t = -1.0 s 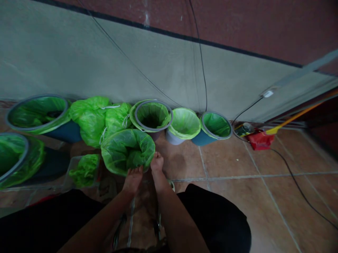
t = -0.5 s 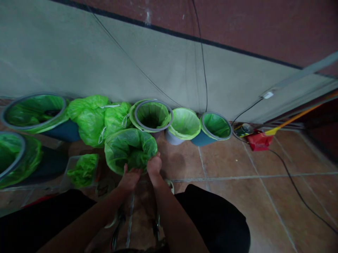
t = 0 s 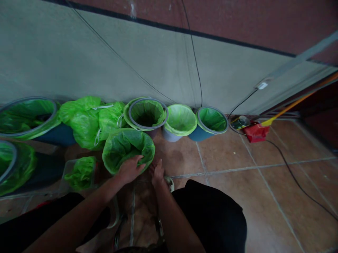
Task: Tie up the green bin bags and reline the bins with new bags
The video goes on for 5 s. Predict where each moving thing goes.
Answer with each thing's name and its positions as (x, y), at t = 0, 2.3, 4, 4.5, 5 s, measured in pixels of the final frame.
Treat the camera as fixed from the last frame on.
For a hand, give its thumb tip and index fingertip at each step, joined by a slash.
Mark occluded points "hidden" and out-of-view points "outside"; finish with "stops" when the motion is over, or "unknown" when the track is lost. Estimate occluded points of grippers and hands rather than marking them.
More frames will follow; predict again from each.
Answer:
waste bin with green liner: (128, 152) (126, 157) (126, 159) (126, 161) (124, 162)
left hand: (142, 166)/(142, 159) (145, 161)/(145, 153) (147, 152)/(149, 155) (133, 148)/(129, 143) (123, 143)/(125, 146)
right hand: (160, 160)/(153, 160) (154, 156)/(151, 155) (155, 156)/(153, 155) (148, 149)/(147, 146) (146, 139)/(147, 138)

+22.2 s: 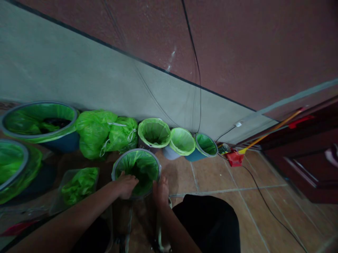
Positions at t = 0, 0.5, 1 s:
left hand: (127, 191)/(136, 183) (133, 203)/(138, 201) (140, 196)/(144, 188)

